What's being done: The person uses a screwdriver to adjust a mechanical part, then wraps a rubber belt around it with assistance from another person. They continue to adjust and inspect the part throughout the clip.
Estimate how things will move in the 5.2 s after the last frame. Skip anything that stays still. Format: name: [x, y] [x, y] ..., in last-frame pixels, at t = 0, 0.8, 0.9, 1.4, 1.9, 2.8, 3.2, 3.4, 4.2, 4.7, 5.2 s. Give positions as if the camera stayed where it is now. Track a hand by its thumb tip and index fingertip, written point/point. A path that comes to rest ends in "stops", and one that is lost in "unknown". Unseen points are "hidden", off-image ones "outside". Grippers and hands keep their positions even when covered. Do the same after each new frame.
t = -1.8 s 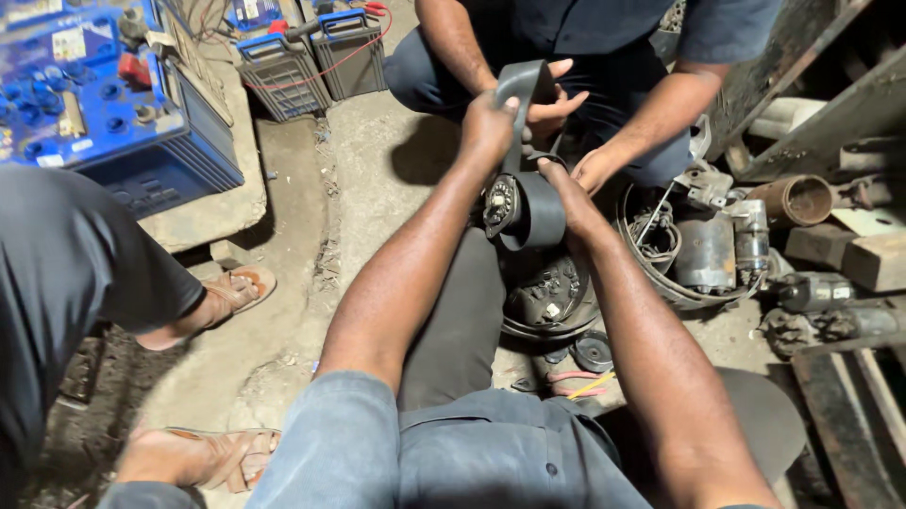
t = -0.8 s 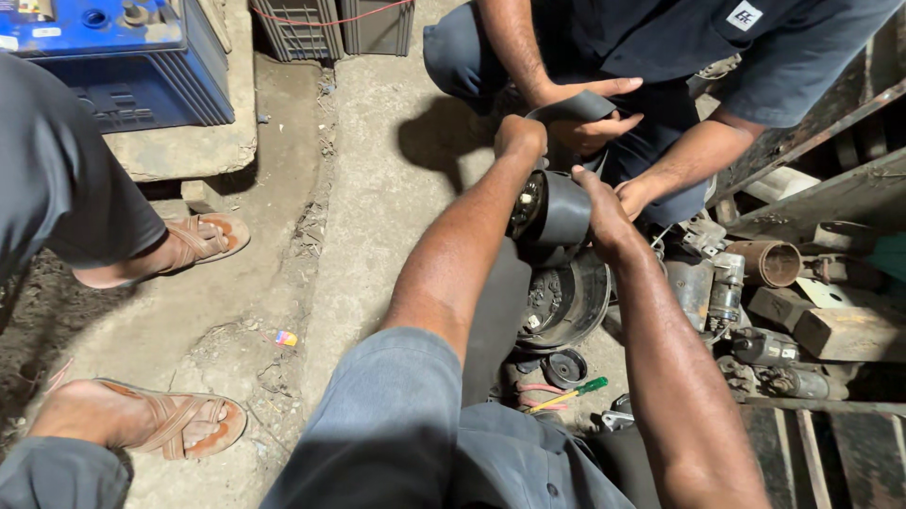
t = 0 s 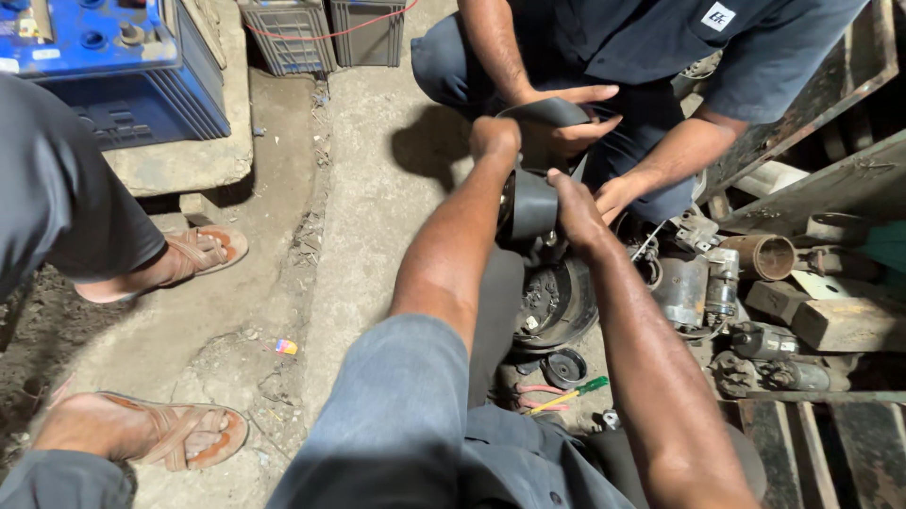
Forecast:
seat belt retractor with dark grey strap: [527, 204] [603, 266] [614, 282] [599, 313] [570, 289] [557, 268] [558, 271] [561, 273] [550, 287] [551, 286] [509, 274]
left hand: [510, 126]/[512, 132] [570, 297]/[590, 212] [566, 319]/[600, 224] [581, 355]/[580, 269] [557, 301]/[546, 260] [550, 311]/[526, 238] [552, 323]/[530, 242] [556, 328]/[538, 247] [543, 247]/[552, 276] [519, 224]/[543, 263] [485, 202]/[493, 229]
right hand: [558, 173]/[539, 197] [617, 273]/[608, 234] [672, 290]/[626, 247] [629, 292]/[597, 274] [613, 282]/[566, 270] [612, 304]/[598, 283] [615, 309]/[596, 288] [621, 307]/[600, 281] [593, 290]/[586, 263] [600, 282]/[599, 266] [496, 328]/[531, 273]

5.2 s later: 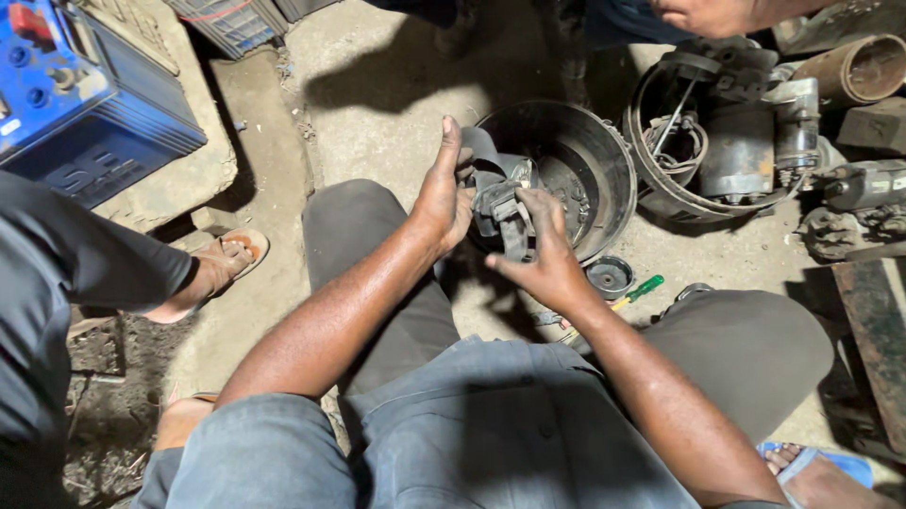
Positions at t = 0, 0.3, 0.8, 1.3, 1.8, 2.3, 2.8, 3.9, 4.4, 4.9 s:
seat belt retractor with dark grey strap: [498, 198] [493, 212] [477, 238] [452, 243] [494, 229] [503, 253] [521, 243] [476, 230] [477, 238] [465, 234]
left hand: [442, 127]/[478, 150] [454, 150]/[480, 173] [448, 206]/[458, 203] [461, 216]/[463, 196] [444, 164]/[440, 146] [462, 227]/[467, 213] [481, 282]/[506, 206] [477, 212]/[463, 222] [480, 216]/[467, 209] [458, 195]/[443, 192]
right hand: [496, 261]/[519, 190] [529, 234]/[516, 198] [545, 232]/[504, 207] [481, 281]/[476, 211] [569, 232]/[532, 185] [594, 215]/[531, 190] [618, 193]/[561, 169] [478, 235]/[494, 183] [488, 259]/[501, 182] [495, 233]/[496, 223]

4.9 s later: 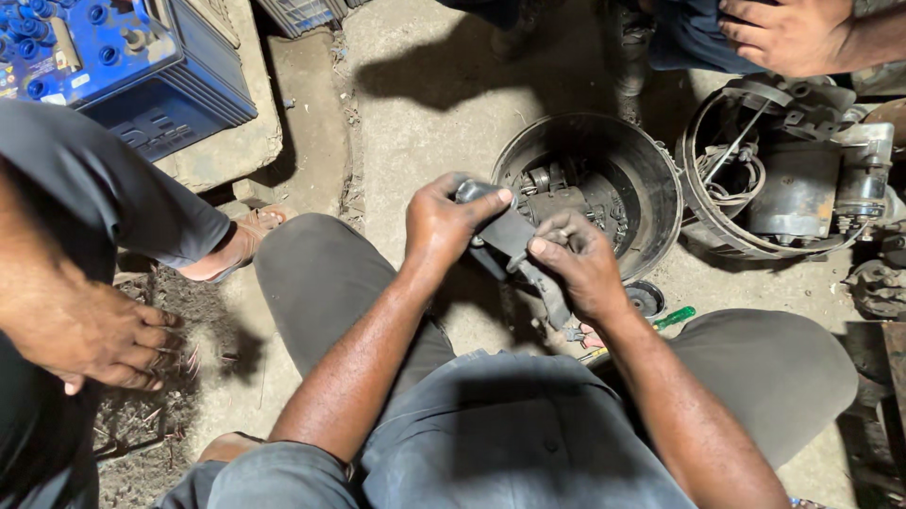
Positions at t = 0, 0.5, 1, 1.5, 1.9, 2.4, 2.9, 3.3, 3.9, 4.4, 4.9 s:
seat belt retractor with dark grey strap: [507, 240] [524, 265] [519, 273] [496, 256] [492, 249] [484, 248] [484, 266] [498, 285] [490, 275] [499, 261] [499, 245]
left hand: [506, 200]/[490, 195] [508, 235]/[499, 222] [518, 230]/[504, 237] [476, 203]/[469, 214] [469, 197]/[466, 212] [464, 198]/[452, 201] [482, 219]/[467, 223] [504, 235]/[493, 260] [491, 218]/[488, 236] [498, 215]/[496, 215] [485, 199]/[471, 199]
right hand: [538, 244]/[539, 233] [557, 227]/[547, 231] [539, 229]/[524, 226] [524, 264]/[505, 241] [533, 261]/[507, 235] [544, 266]/[530, 227] [572, 208]/[544, 228] [574, 202]/[549, 237] [570, 213]/[554, 226] [503, 262]/[501, 266] [509, 263]/[503, 257]

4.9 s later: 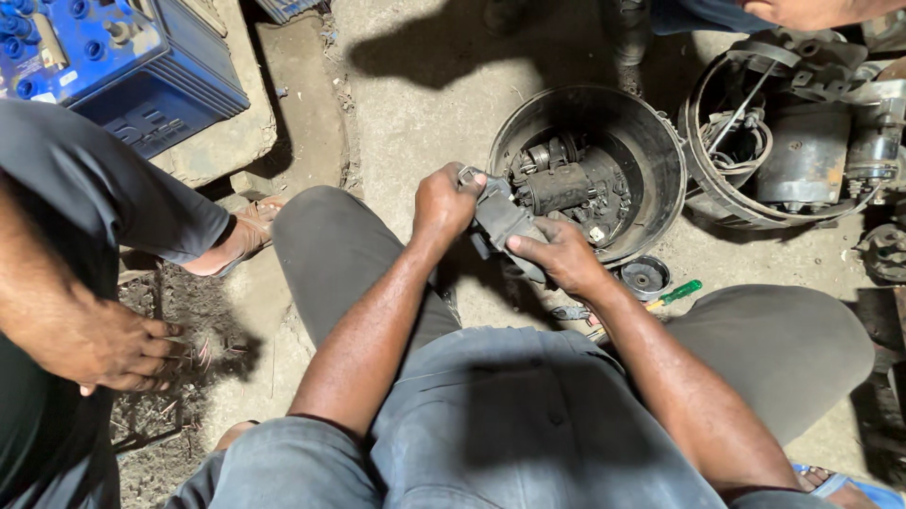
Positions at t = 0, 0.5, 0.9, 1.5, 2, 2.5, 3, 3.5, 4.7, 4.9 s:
seat belt retractor with dark grey strap: [500, 226] [501, 219] [488, 210] [505, 179] [516, 186] [517, 245] [505, 234] [488, 264] [499, 248] [500, 245]
left hand: [483, 180]/[469, 180] [476, 171]/[466, 171] [463, 168]/[458, 176] [431, 152]/[445, 162] [418, 145]/[436, 164] [445, 164]/[463, 185] [470, 169]/[480, 182] [461, 205]/[467, 179] [459, 161]/[497, 173] [461, 158]/[497, 172]
right hand: [510, 243]/[503, 238] [516, 244]/[518, 233] [505, 240]/[511, 218] [430, 294]/[466, 218] [438, 296]/[450, 234] [549, 296]/[563, 172] [516, 274]/[546, 183] [507, 254]/[486, 223] [512, 261]/[504, 215] [514, 260]/[511, 213]

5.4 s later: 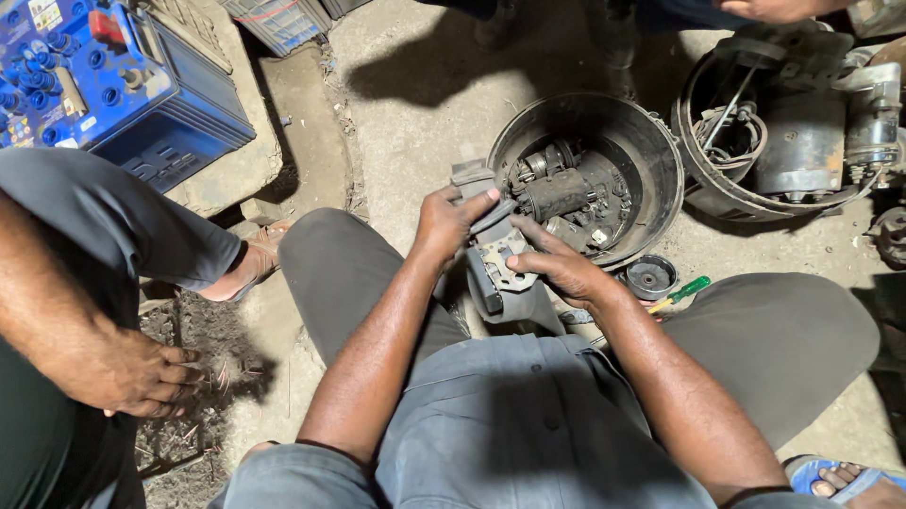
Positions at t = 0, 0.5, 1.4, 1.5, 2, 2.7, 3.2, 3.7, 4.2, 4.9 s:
left hand: [494, 194]/[490, 187] [517, 218]/[495, 187] [503, 199]/[481, 156] [500, 196]/[485, 162] [509, 207]/[502, 172] [512, 221]/[507, 181] [512, 213]/[511, 191] [507, 203]/[509, 187] [502, 210]/[506, 188] [500, 207]/[505, 191]
right hand: [514, 263]/[508, 221] [524, 262]/[514, 219] [532, 267]/[513, 214] [533, 263]/[511, 214] [521, 244]/[508, 234] [514, 237]/[504, 231] [522, 232]/[508, 237] [496, 246]/[505, 233] [490, 246]/[495, 224] [491, 247]/[491, 231]

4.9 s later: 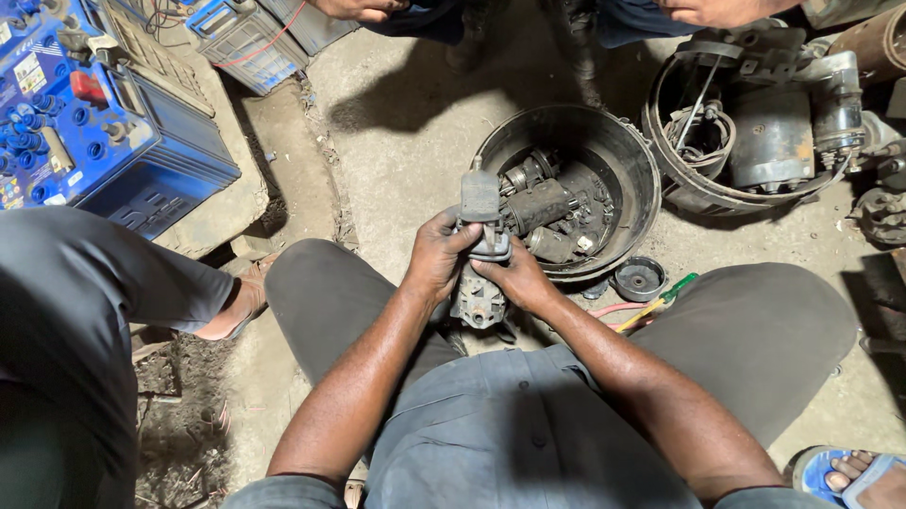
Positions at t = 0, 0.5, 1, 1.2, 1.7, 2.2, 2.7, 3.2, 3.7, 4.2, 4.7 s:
seat belt retractor with dark grey strap: [481, 276] [478, 279] [480, 279] [480, 278] [474, 283] [483, 282] [504, 275] [503, 266] [495, 245] [503, 255] [491, 276]
left hand: [478, 226]/[482, 209] [456, 206]/[476, 217] [465, 227]/[477, 215] [468, 224]/[479, 212] [450, 205]/[471, 213] [444, 199]/[473, 203] [485, 222]/[498, 207] [491, 224]/[500, 205] [498, 237]/[500, 215] [516, 253]/[514, 230] [492, 224]/[473, 191]
right hand: [476, 264]/[475, 249] [471, 273]/[477, 252] [474, 270]/[482, 251] [475, 268]/[480, 250] [469, 277]/[478, 255] [488, 259]/[475, 255] [525, 235]/[497, 245] [518, 233]/[511, 210] [501, 245]/[508, 204] [518, 231]/[526, 225] [549, 211]/[538, 218]

